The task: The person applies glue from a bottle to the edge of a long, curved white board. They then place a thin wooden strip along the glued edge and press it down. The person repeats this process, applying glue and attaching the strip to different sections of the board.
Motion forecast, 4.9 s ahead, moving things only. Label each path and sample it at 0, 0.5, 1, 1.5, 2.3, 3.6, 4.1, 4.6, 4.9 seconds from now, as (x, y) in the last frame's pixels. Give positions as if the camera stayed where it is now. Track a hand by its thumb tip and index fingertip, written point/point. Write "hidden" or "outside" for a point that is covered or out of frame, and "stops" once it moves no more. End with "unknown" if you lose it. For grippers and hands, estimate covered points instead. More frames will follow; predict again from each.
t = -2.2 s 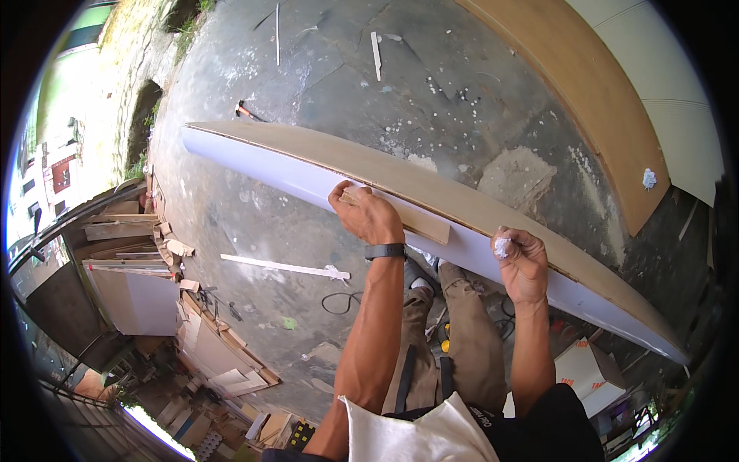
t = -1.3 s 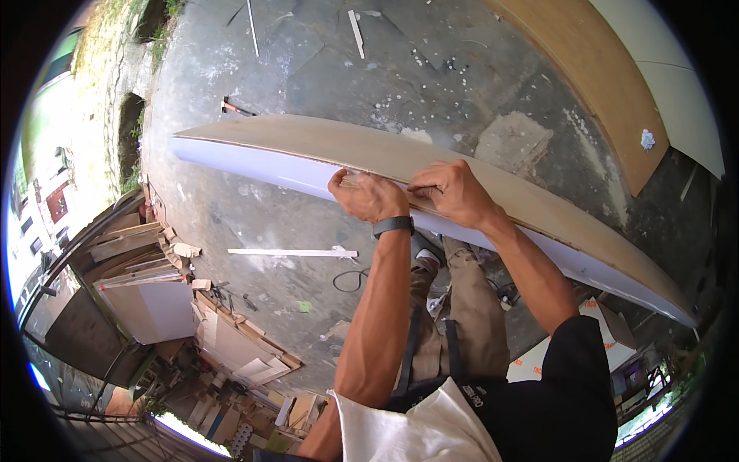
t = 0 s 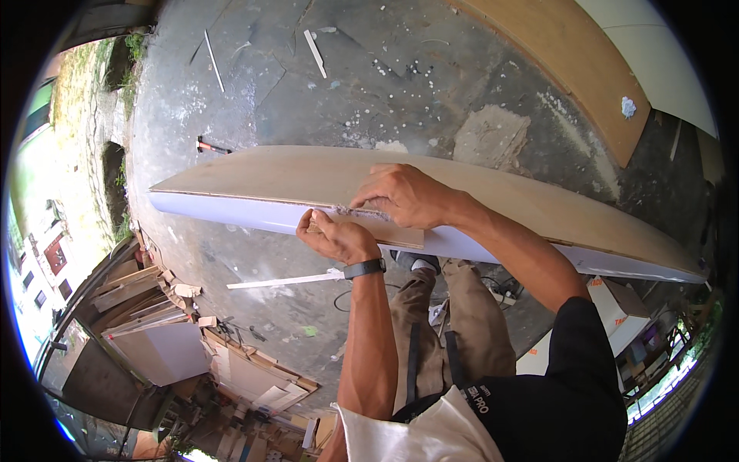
long white and tan board: (433, 231) (430, 224) (430, 231) (429, 231) (426, 224) (391, 207) stops
right hand: (376, 202)/(359, 203) (351, 205)/(341, 211) (404, 218)/(392, 220) (380, 218)/(368, 213) (362, 214)/(347, 210) (409, 222)/(398, 220) (418, 225)/(404, 224) (417, 220)/(404, 215) (404, 222)/(394, 216)

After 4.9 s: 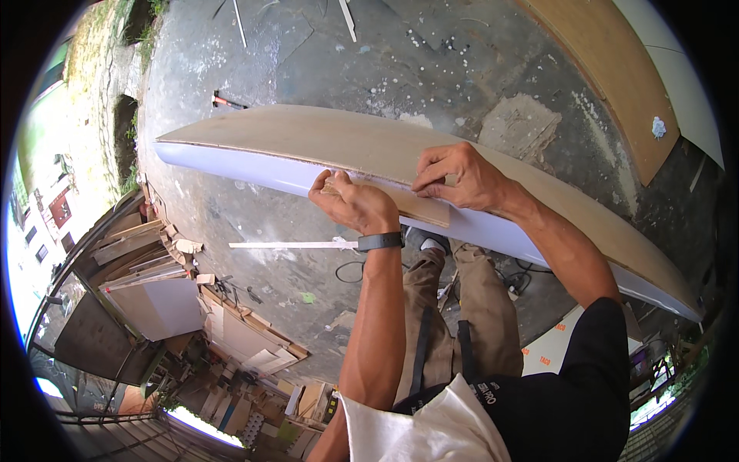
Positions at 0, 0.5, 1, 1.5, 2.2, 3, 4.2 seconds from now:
thin wooden strip: (397, 201) (397, 202) (398, 203) (397, 203) (395, 201) (396, 202) (383, 166)
long white and tan board: (410, 179) (400, 177) (407, 180) (403, 179) (430, 191) (439, 195) (453, 199)
crumpled white tissue wad: hidden hidden (430, 172) (429, 174) (373, 161) (394, 163) hidden
left hand: (335, 174)/(330, 172) (336, 173)/(329, 172) (335, 175)/(329, 173) (331, 175)/(330, 172) (303, 193)/(330, 173) (332, 174)/(328, 174) (342, 150)/(321, 161)
right hand: (426, 197)/(417, 189) (425, 192)/(408, 188) (418, 195)/(419, 180) (418, 191)/(416, 180) (354, 180)/(359, 164) (378, 181)/(382, 165) (456, 274)/(455, 272)

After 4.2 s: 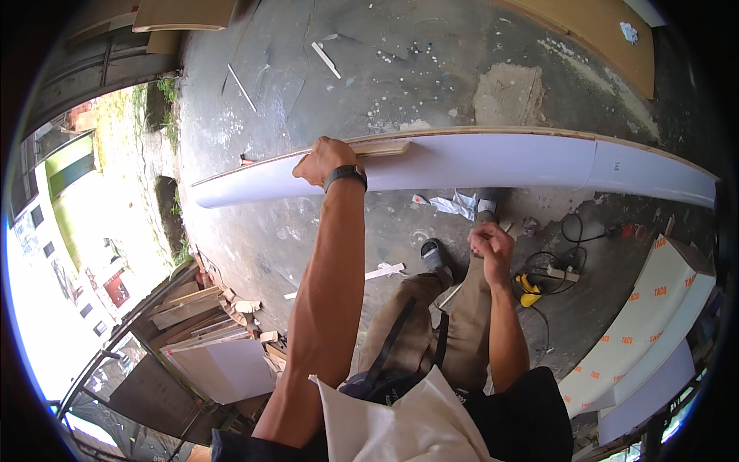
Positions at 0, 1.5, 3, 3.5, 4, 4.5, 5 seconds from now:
thin wooden strip: (363, 150) (308, 127) (380, 150) (385, 146) stops
long white and tan board: (439, 159) (431, 110) (433, 154) (437, 157) stops
small white glue bottle: hidden (434, 221) (395, 87) (398, 107) (403, 120) stops
left hand: (321, 145)/(310, 161) (326, 120)/(317, 119) (321, 149)/(314, 160) (320, 148)/(313, 159) (321, 146)/(316, 157) (317, 149)/(313, 159) (316, 150)/(312, 158)
right hand: (474, 238)/(473, 237) (430, 212)/(435, 217) (403, 85)/(391, 84) (400, 115)/(394, 102) (405, 130)/(396, 113) stops

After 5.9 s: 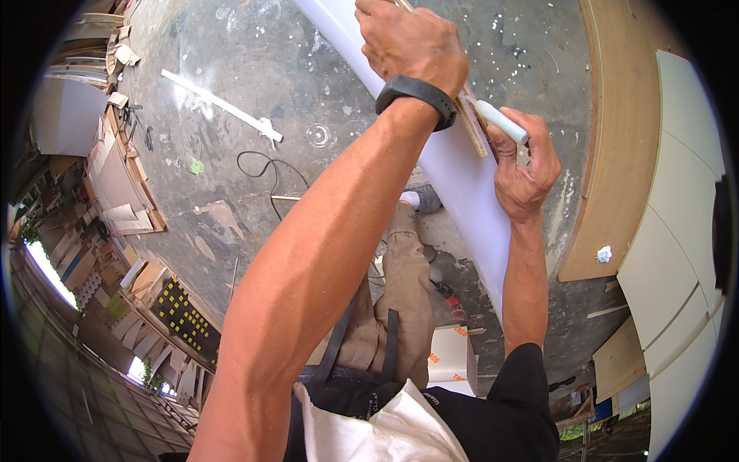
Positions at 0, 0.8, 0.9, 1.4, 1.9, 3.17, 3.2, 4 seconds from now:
small white glue bottle: (500, 121) (505, 128) (506, 129) (504, 131) (508, 136) (511, 132) (513, 131) (494, 107)
right hand: (490, 127)/(505, 111) (493, 131)/(509, 118) (494, 133)/(510, 119) (492, 134)/(507, 121) (498, 138)/(514, 126) (501, 136)/(515, 124) (502, 134)/(516, 122) (484, 110)/(498, 98)

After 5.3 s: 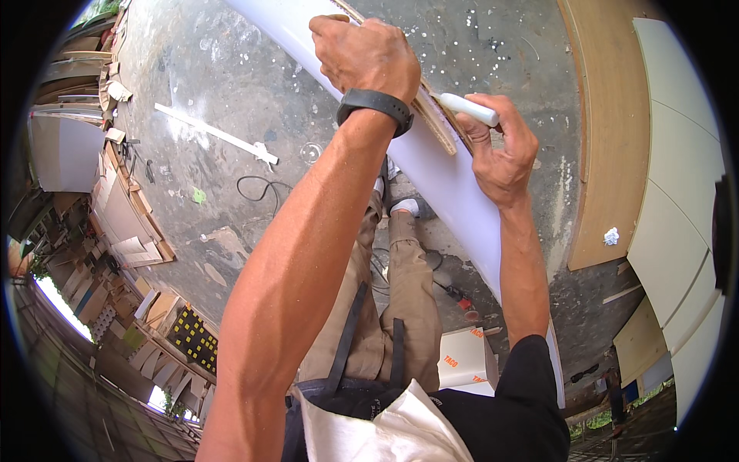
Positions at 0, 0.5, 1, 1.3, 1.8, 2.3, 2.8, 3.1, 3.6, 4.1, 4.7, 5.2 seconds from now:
thin wooden strip: (418, 109) (411, 105) (405, 103) (403, 99) (398, 99) (396, 97) (384, 97) (379, 95) (387, 95) (393, 97) stops
long white and tan board: (446, 176) (448, 174) (447, 171) (446, 167) (444, 167) (446, 167) (439, 168) (436, 167) (440, 158) stops
small white glue bottle: (468, 109) (459, 97) (454, 92) (456, 85) (445, 83) (446, 73) (439, 72) (445, 70) (465, 90) (487, 130) (487, 134) (480, 127)
left hand: (368, 26)/(346, 31) (364, 26)/(341, 28) (357, 24)/(337, 26) (351, 22)/(334, 26) (351, 22)/(337, 23) (344, 22)/(337, 23) (339, 21)/(334, 23) (335, 21)/(329, 23) (345, 24)/(343, 23) stops
right hand: (459, 115)/(470, 100) (449, 104)/(462, 90) (443, 101)/(456, 85) (445, 94)/(456, 78) (437, 94)/(445, 77) (435, 85)/(447, 71) (427, 85)/(443, 70) (433, 81)/(447, 66) (459, 99)/(464, 85) (480, 139)/(487, 125) (480, 144)/(488, 127) (471, 136)/(480, 119)

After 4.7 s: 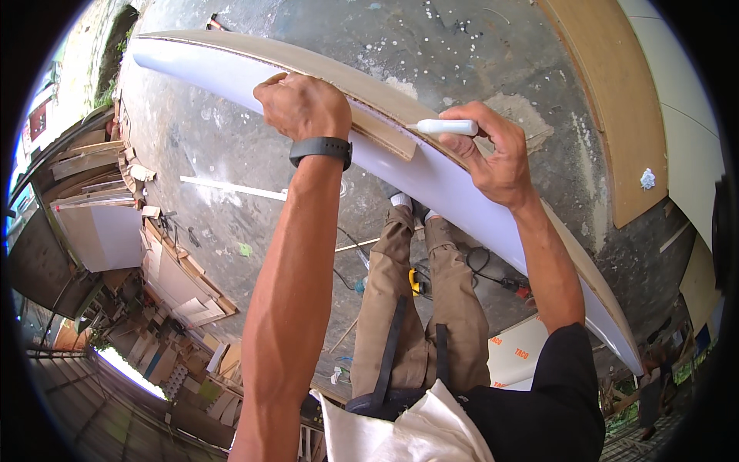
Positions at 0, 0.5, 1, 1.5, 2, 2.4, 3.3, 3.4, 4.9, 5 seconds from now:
long white and tan board: (427, 159) (428, 160) (427, 160) (426, 160) (428, 158) (422, 156) (425, 152) (425, 151) (453, 173) (458, 175)
small white glue bottle: (446, 127) (435, 124) (430, 121) (435, 118) (570, 182) (569, 183) (572, 190) (571, 192) (561, 182) (562, 181)
left hand: (290, 74)/(287, 80) (292, 74)/(289, 80) (292, 75)/(289, 79) (290, 77)/(296, 80) (293, 73)/(291, 81) (291, 77)/(287, 82) (288, 81)/(288, 84) (287, 82)/(288, 84) (318, 78)/(295, 88) (324, 78)/(300, 88)
right hand: (441, 140)/(447, 119) (430, 136)/(432, 116) (425, 134)/(426, 113) (429, 132)/(434, 110) (561, 181)/(570, 177) (560, 180)/(564, 185) (562, 187)/(569, 193) (563, 187)/(569, 193) (551, 180)/(562, 187) (552, 181)/(562, 187)

